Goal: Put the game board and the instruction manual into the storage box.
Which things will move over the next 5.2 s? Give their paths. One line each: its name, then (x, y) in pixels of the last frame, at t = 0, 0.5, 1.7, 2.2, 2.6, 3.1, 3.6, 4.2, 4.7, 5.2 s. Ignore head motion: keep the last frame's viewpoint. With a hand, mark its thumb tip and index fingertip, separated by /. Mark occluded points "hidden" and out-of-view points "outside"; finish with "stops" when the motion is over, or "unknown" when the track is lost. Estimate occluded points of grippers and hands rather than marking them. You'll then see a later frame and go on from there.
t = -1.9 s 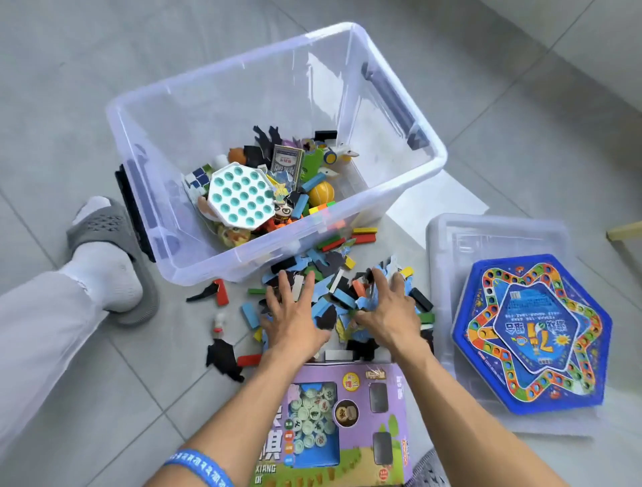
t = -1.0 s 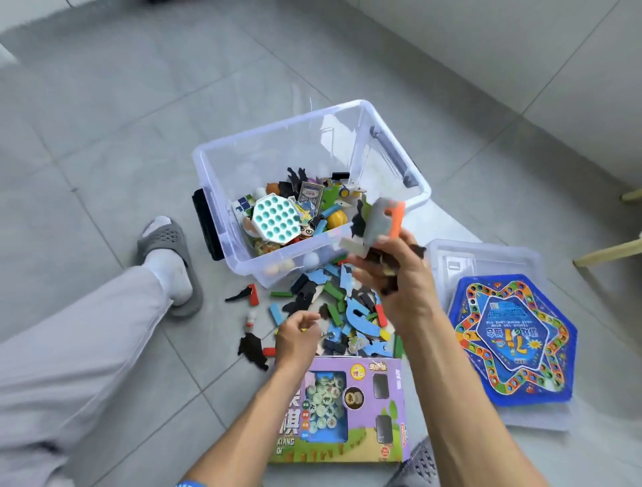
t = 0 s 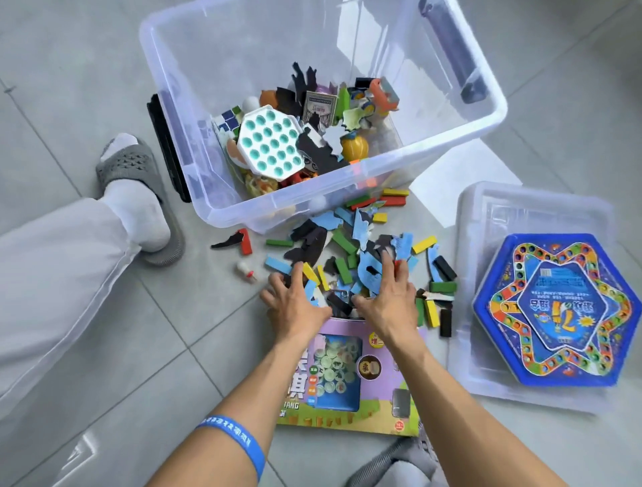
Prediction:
bunch of colorful blocks and toy pieces: (346, 281) (350, 281) (344, 262) (344, 262) (344, 262) (344, 262) (344, 262) (337, 262) (338, 285) (348, 285)
left hand: (328, 308)/(302, 267) (336, 288)/(331, 278) (212, 259)/(218, 258) (263, 274)/(242, 239) (263, 278)/(257, 263) (257, 284)/(256, 284) (243, 271)/(245, 280) (275, 273)/(276, 289) (282, 250)/(270, 236) (281, 272)/(280, 283)
right hand: (359, 300)/(381, 257) (366, 291)/(369, 278) (373, 247)/(368, 243) (308, 299)/(298, 268) (302, 303)/(293, 294) (287, 291)/(282, 277) (298, 278)/(299, 270) (323, 269)/(328, 265) (313, 308)/(316, 283) (312, 312)/(318, 290)

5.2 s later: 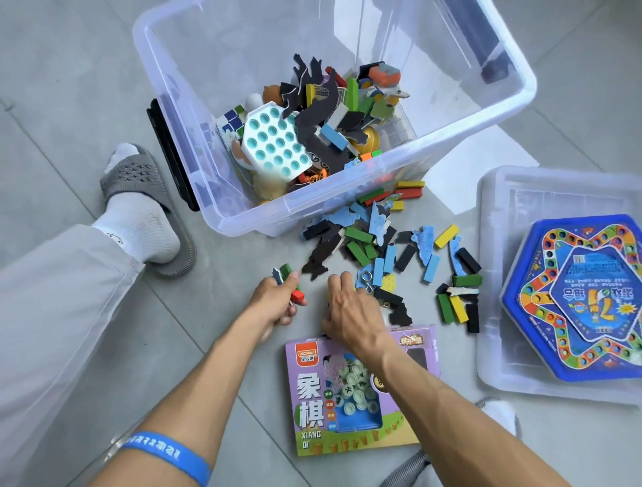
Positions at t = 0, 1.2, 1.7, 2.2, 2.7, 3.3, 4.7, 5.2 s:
bunch of colorful blocks and toy pieces: (366, 286) (375, 267) (386, 247) (395, 311) (385, 250) (382, 233) (382, 267) (368, 260)
left hand: (296, 277)/(296, 289) (354, 266)/(345, 266) (359, 225)/(356, 234) (293, 109)/(292, 98) (365, 271)/(327, 223) (382, 254)/(372, 225) (364, 299)/(342, 264) (362, 278)/(357, 260)
right hand: (331, 316)/(336, 293) (391, 270)/(397, 274) (425, 218)/(435, 229) (505, 72)/(484, 86) (410, 248)/(423, 209) (389, 245)/(390, 226) (381, 250)/(393, 210) (380, 256)/(380, 233)

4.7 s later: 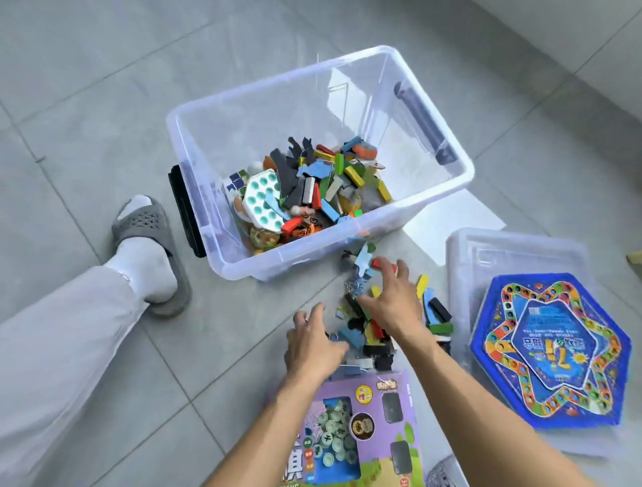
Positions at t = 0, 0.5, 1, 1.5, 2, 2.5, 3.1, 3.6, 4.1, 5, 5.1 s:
bunch of colorful blocks and toy pieces: (361, 311) (350, 306) (382, 307) (402, 353) (383, 319) (376, 308) (370, 306) (365, 293) (359, 162) (366, 340) (365, 334)
left hand: (345, 341)/(326, 308) (345, 322)/(341, 305) (344, 316)/(343, 303) (290, 144)/(264, 128) (360, 302)/(352, 268) (360, 303)/(359, 281) (354, 301)/(354, 283) (360, 299)/(349, 289) (346, 156)/(297, 131) (352, 360)/(349, 316) (352, 355)/(352, 317)
right hand: (361, 296)/(372, 261) (361, 302)/(362, 281) (390, 317)/(387, 292) (383, 99)/(391, 103) (394, 319)/(401, 295) (379, 323)/(385, 306) (384, 323)/(387, 314) (374, 308)/(373, 300) (384, 125)/(385, 137) (364, 359)/(377, 328) (364, 352)/(373, 323)

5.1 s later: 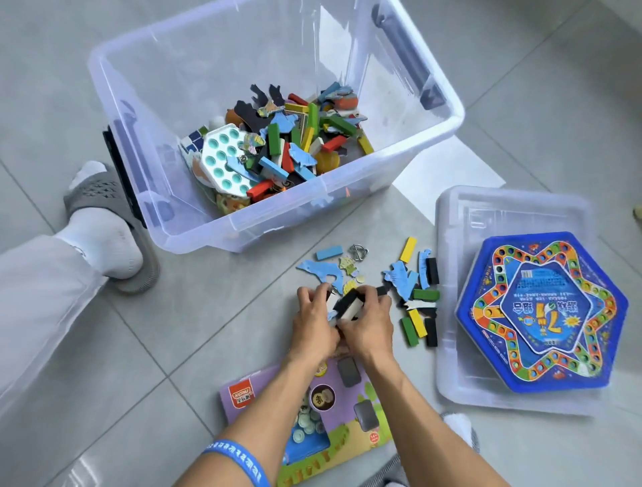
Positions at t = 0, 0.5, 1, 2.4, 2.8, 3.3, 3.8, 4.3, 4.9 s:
bunch of colorful blocks and toy pieces: (345, 304) (336, 279) (312, 135) (330, 265) (336, 265) (258, 75) (414, 291) stops
small metal puzzle key: hidden hidden outside outside outside outside (309, 299) (320, 290) (314, 293)
black rectangular block: hidden hidden (365, 299) (365, 299) (365, 299) (365, 299) (367, 297) (365, 285) (360, 290)
left hand: (331, 326)/(331, 286) (330, 303)/(343, 272) (279, 148)/(317, 63) (321, 275)/(315, 262) (332, 274)/(317, 269) (235, 72)/(207, 27) (313, 308)/(314, 302) (316, 296)/(317, 297) (316, 300)/(311, 300)
right hand: (344, 322)/(354, 292) (337, 306)/(337, 275) (317, 143)/(306, 88) (346, 269)/(349, 263) (373, 270)/(373, 269) (325, 8)/(325, 17) (374, 300)/(374, 289) (359, 287)/(368, 281) (356, 286)/(358, 283)

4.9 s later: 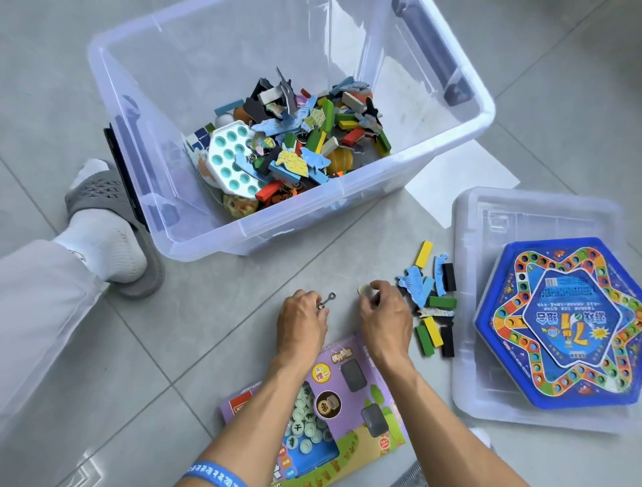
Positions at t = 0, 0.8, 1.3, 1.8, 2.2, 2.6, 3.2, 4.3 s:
bunch of colorful blocks and toy pieces: (429, 298) (429, 298) (429, 298) (427, 296) (421, 295) (406, 306) (389, 160) (407, 288)
left hand: (327, 307)/(322, 306) (321, 307)/(319, 311) (277, 140)/(249, 115) (406, 317)/(409, 291) (416, 306)/(442, 271) (406, 306)/(398, 292) (420, 131)/(382, 135) (399, 295)/(405, 274)
right hand: (370, 292)/(371, 290) (363, 291)/(365, 297) (393, 48)/(390, 74) (430, 340)/(453, 321) (410, 343)/(426, 319) (409, 336)/(428, 324) (449, 174)/(475, 155) (423, 308)/(429, 287)

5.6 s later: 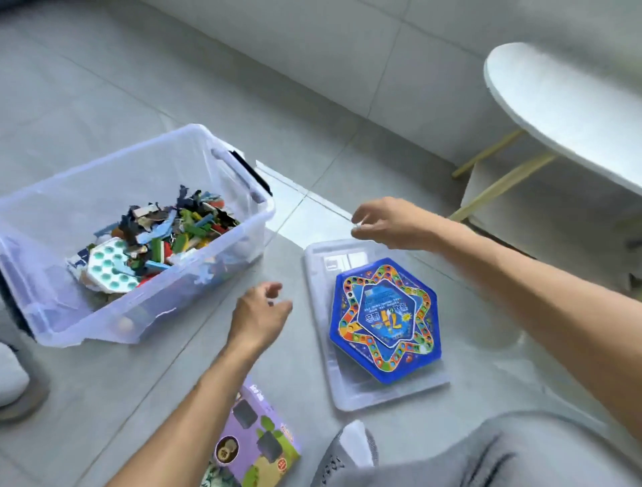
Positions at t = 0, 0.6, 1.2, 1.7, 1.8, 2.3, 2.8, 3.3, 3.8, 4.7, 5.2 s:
blue hexagonal game board: (386, 317) (381, 322) (336, 236) (174, 230) (156, 267) (145, 285) (145, 278) stops
purple Xiangqi game box: (244, 447) (244, 447) (244, 447) (244, 447) (244, 447) (244, 447) (244, 447) (244, 447) (203, 465) (152, 265) (160, 246)
clear plastic storage box: (135, 236) (135, 236) (135, 236) (163, 271) (145, 275) (145, 275) (146, 280) (153, 264) (144, 268) stops
clear lid with black handle: (373, 323) (373, 323) (373, 323) (373, 323) (373, 323) (373, 323) (373, 323) (351, 313) (322, 313) (322, 313) (359, 313)
left hand: (293, 300)/(283, 288) (343, 328)/(336, 335) (186, 245)/(186, 241) (98, 343)/(114, 353) (63, 326)/(97, 340) (88, 335)/(82, 328) (206, 326)/(193, 327) (181, 337)/(177, 324) outside (61, 301)/(59, 289) (195, 324)/(189, 322)
right hand: (353, 232)/(355, 225) (416, 321)/(426, 323) (387, 233)/(378, 230) (219, 201)/(222, 205) (200, 237)/(203, 240) (209, 274)/(223, 269) (315, 349)/(325, 341) (299, 367)/(302, 354) (241, 418)/(246, 426) (216, 234)/(217, 243) (312, 366)/(327, 357)

